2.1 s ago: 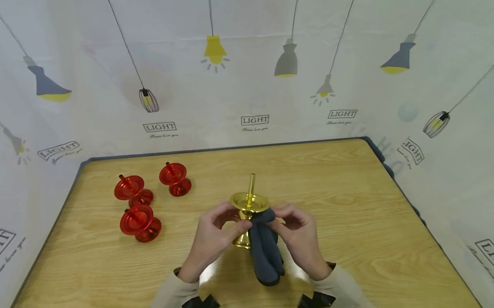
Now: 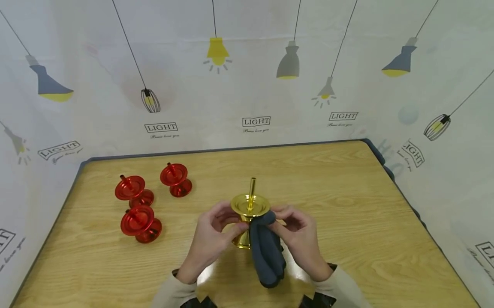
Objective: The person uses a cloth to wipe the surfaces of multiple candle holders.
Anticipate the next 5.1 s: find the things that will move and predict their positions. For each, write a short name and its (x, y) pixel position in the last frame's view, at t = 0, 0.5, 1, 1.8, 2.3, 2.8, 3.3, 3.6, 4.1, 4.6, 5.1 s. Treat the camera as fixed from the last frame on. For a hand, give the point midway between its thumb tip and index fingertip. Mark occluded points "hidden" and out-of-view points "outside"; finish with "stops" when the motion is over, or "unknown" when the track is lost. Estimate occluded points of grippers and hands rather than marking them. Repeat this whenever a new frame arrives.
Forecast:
gold candle holder: (248, 219) (250, 217) (254, 222) (253, 221) (255, 218) (255, 181) (254, 170) stops
red candle holder: (177, 180) (177, 180) (177, 180) (177, 180) (177, 180) (177, 180) (177, 180) (177, 180) (177, 180) (202, 179) (269, 202)
dark blue-gray cloth: (266, 249) (270, 244) (273, 251) (270, 251) (269, 248) (294, 221) (316, 238) (313, 239) (293, 241) (287, 245) (297, 233)
left hand: (249, 214) (249, 212) (252, 214) (252, 213) (255, 215) (250, 180) (249, 170) (249, 171) (185, 182) (208, 176) (265, 200)
right hand: (268, 217) (269, 215) (271, 218) (270, 218) (268, 217) (300, 200) (323, 211) (318, 211) (299, 214) (292, 218) (309, 207)

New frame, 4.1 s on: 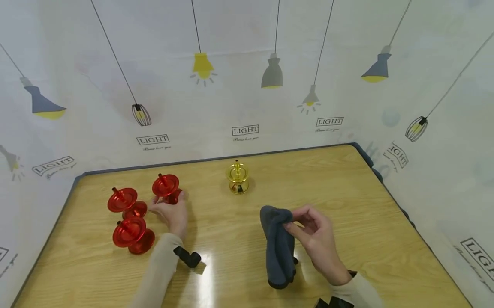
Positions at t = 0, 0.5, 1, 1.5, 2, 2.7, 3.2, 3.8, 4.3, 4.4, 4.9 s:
red candle holder: (168, 189) (191, 187) (250, 206) (263, 220) (258, 230) (246, 252) (253, 226) (243, 246) (254, 227) (253, 228) (247, 246)
dark blue-gray cloth: (279, 245) (274, 248) (280, 236) (283, 247) (271, 251) (273, 268) (272, 245) (268, 261) (271, 246) (270, 247) (272, 259)
left hand: (177, 191) (199, 184) (251, 205) (263, 219) (260, 232) (253, 242) (257, 228) (253, 241) (258, 228) (257, 229) (257, 238)
right hand: (285, 217) (278, 221) (291, 210) (290, 214) (279, 220) (273, 231) (278, 216) (271, 227) (279, 215) (279, 216) (277, 226)

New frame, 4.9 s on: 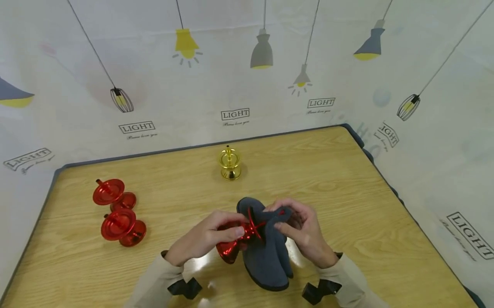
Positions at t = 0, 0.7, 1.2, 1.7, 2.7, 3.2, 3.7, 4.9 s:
red candle holder: (241, 235) (248, 221) (238, 226) (242, 212) (246, 214) (242, 233) (248, 214) (240, 216)
dark blue-gray cloth: (266, 246) (268, 238) (261, 238) (259, 229) (265, 231) (271, 246) (267, 232) (262, 231)
left hand: (251, 226) (252, 217) (247, 217) (243, 210) (249, 214) (251, 223) (251, 212) (246, 215)
right hand: (271, 212) (275, 204) (266, 207) (267, 199) (270, 200) (269, 208) (272, 198) (264, 198)

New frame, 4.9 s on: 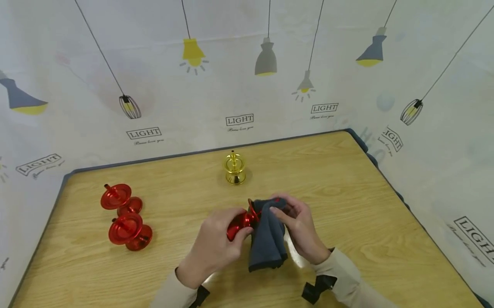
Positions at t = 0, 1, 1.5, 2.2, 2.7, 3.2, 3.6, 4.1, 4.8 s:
red candle holder: (245, 220) (249, 224) (248, 233) (253, 230) (253, 227) (250, 229) (252, 223) (248, 226) (250, 222)
dark blue-gray cloth: (268, 234) (273, 239) (276, 235) (273, 229) (273, 227) (269, 225) (271, 223) (267, 224) (269, 221)

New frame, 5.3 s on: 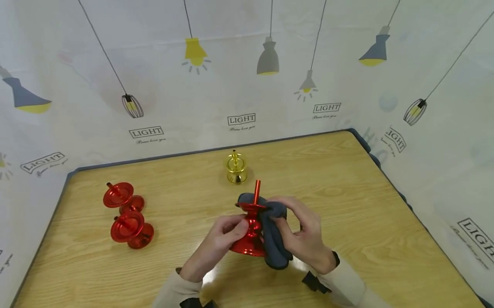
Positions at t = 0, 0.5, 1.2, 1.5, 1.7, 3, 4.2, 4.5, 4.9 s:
red candle holder: (252, 224) (254, 223) (257, 219) (255, 222) (253, 225) (257, 219) (253, 220) (250, 231) (239, 208)
dark blue-gray cloth: (272, 229) (273, 223) (275, 219) (273, 221) (274, 229) (275, 214) (273, 216) (272, 229) (275, 234)
left hand: (256, 220) (259, 215) (262, 213) (259, 213) (259, 218) (261, 214) (259, 215) (253, 220) (246, 204)

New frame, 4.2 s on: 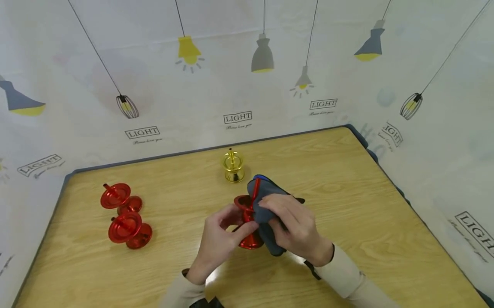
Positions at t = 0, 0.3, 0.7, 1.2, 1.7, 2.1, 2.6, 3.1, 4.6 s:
red candle holder: (249, 218) (246, 229) (234, 207) (244, 217) (246, 215) (246, 220) (247, 214) (247, 222) (244, 211)
dark blue-gray cloth: (268, 214) (267, 227) (270, 231) (268, 245) (265, 243) (270, 245) (264, 243) (271, 250) (266, 236)
left hand: (255, 213) (249, 218) (241, 202) (247, 207) (246, 209) (251, 215) (247, 211) (248, 217) (246, 207)

